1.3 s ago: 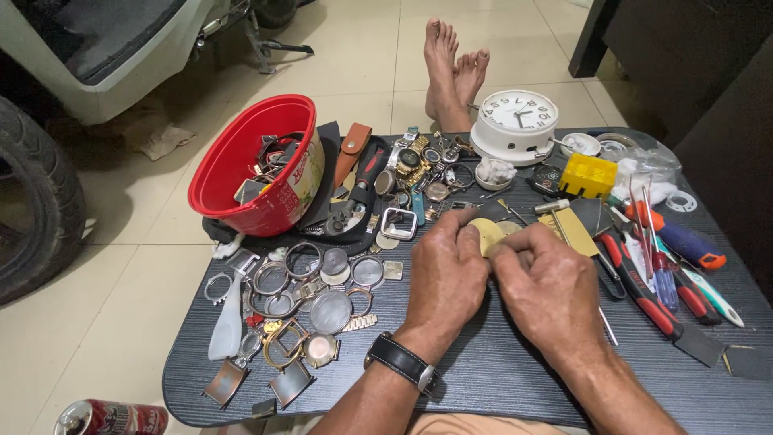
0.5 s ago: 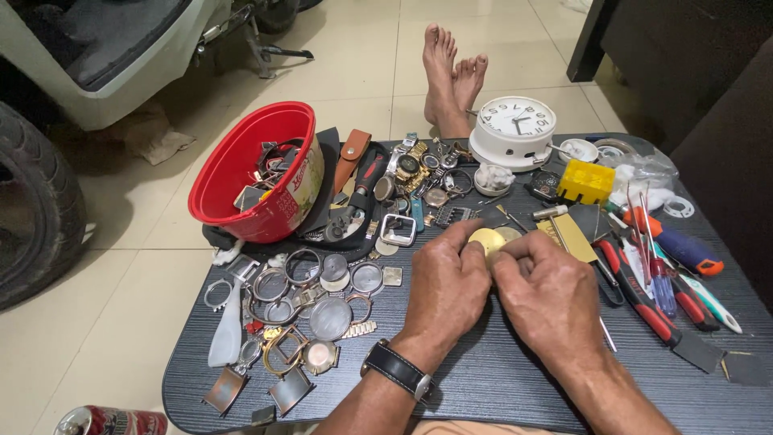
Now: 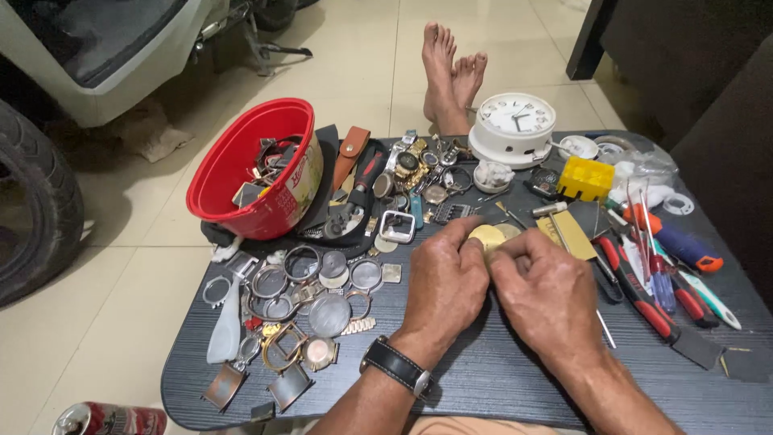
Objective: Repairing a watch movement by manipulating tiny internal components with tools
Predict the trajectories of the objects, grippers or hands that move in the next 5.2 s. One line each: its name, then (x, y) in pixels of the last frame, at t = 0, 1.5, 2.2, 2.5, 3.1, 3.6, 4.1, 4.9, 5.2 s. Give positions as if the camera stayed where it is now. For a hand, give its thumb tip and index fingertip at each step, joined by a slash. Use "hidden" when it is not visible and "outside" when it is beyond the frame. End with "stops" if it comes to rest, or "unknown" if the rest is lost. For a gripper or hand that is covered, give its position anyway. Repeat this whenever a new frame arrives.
left hand: (471, 248)/(481, 222) (463, 244)/(473, 222) (464, 238)/(474, 219) (465, 239)/(473, 221) (469, 239)/(475, 220) (471, 250)/(483, 221) (474, 251)/(490, 223) (470, 244)/(467, 213) (467, 240)/(468, 219)

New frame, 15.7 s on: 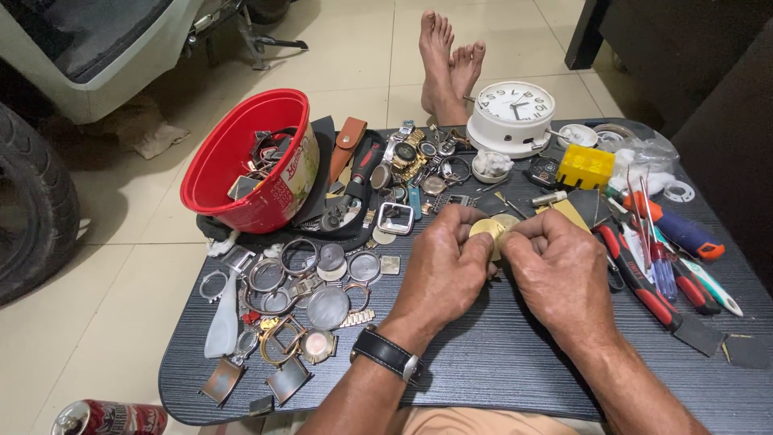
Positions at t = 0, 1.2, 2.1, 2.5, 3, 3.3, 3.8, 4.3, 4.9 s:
gold watch dial: (488, 237) (471, 220) (472, 224) (474, 227) (476, 231) (478, 232) (473, 227) (477, 230) (483, 228)
left hand: (484, 239)/(485, 221) (470, 223)/(459, 198) (469, 226)/(462, 206) (465, 225)/(462, 207) (465, 225)/(468, 206) (467, 226)/(473, 209) (465, 222)/(470, 206) (467, 226)/(476, 211) (481, 236)/(464, 198)

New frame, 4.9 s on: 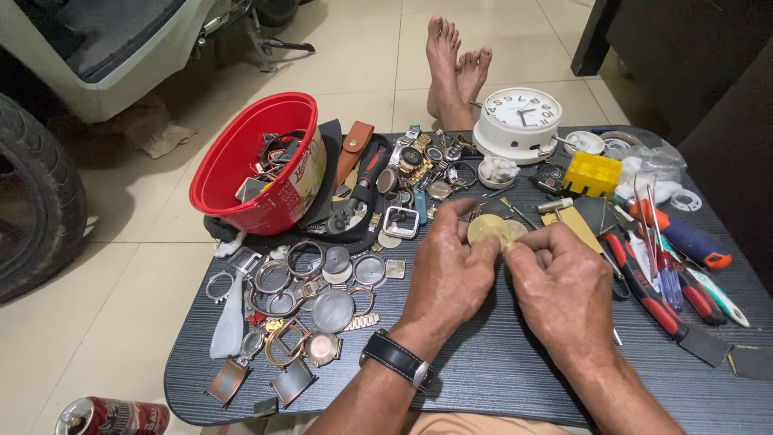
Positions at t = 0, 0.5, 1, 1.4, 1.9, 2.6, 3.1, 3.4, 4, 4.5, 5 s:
gold watch dial: (488, 233) (487, 237) (485, 233) (486, 240) (486, 236) (489, 244) (506, 244) (539, 247) (540, 254) hidden hidden
metal link watch band: hidden (458, 208) (458, 208) (458, 208) (458, 208) (458, 208) (458, 208) (458, 208) (468, 209) (476, 231) (487, 238)
left hand: (486, 242)/(468, 203) (482, 237)/(491, 219) (480, 232)/(474, 212) (479, 238)/(481, 222) (477, 233)/(479, 217) (483, 239)/(489, 226) (496, 237)/(503, 230) (471, 218)/(471, 195) (470, 223)/(453, 204) (469, 232)/(465, 228) (469, 241)/(470, 233)
right hand: (518, 257)/(515, 253) (516, 256)/(511, 253) (515, 261)/(510, 258) (514, 258)/(507, 256) (510, 260)/(507, 260) (515, 251)/(510, 246) (521, 250)/(529, 256) (558, 246)/(568, 250) (548, 239)/(557, 227) (489, 253)/(491, 221) (502, 245)/(502, 227)

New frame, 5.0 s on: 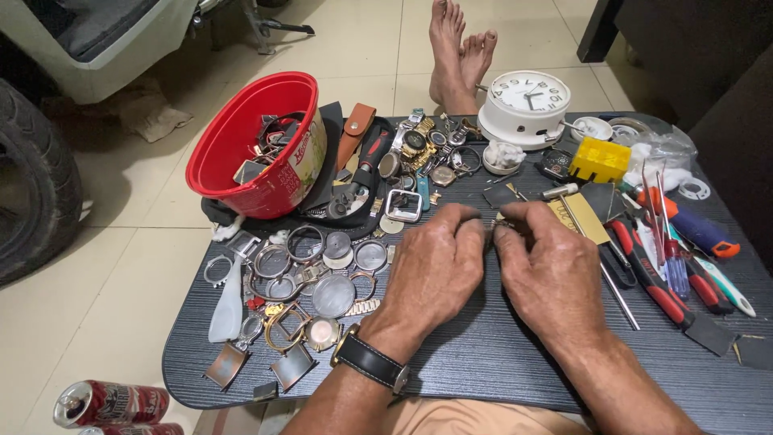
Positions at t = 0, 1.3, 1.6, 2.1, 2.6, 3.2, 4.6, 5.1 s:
yellow watch band holder block: (600, 161) (549, 163) (468, 257) (506, 254) (506, 254) (506, 254) (478, 234) (475, 233)
metal link watch band: (493, 225) hidden (426, 215) (487, 214) (501, 228) (505, 226) (470, 206) (467, 205)
small steel pin punch: hidden (529, 275) (526, 270) (520, 263) (535, 242) (555, 213) hidden (545, 225)
left hand: (473, 229)/(473, 220) (453, 209)/(455, 222) (445, 201)/(444, 205) (484, 223)/(479, 221) (500, 237)/(493, 237) (503, 233)/(499, 232) (466, 214)/(468, 213) (466, 215)/(464, 213)
right hand: (506, 233)/(506, 215) (575, 141)/(602, 120) (475, 233)/(485, 224) (525, 278)/(541, 284) (534, 232)/(523, 216) (544, 208)/(527, 216) (505, 202)/(501, 204) (530, 230)/(529, 232)

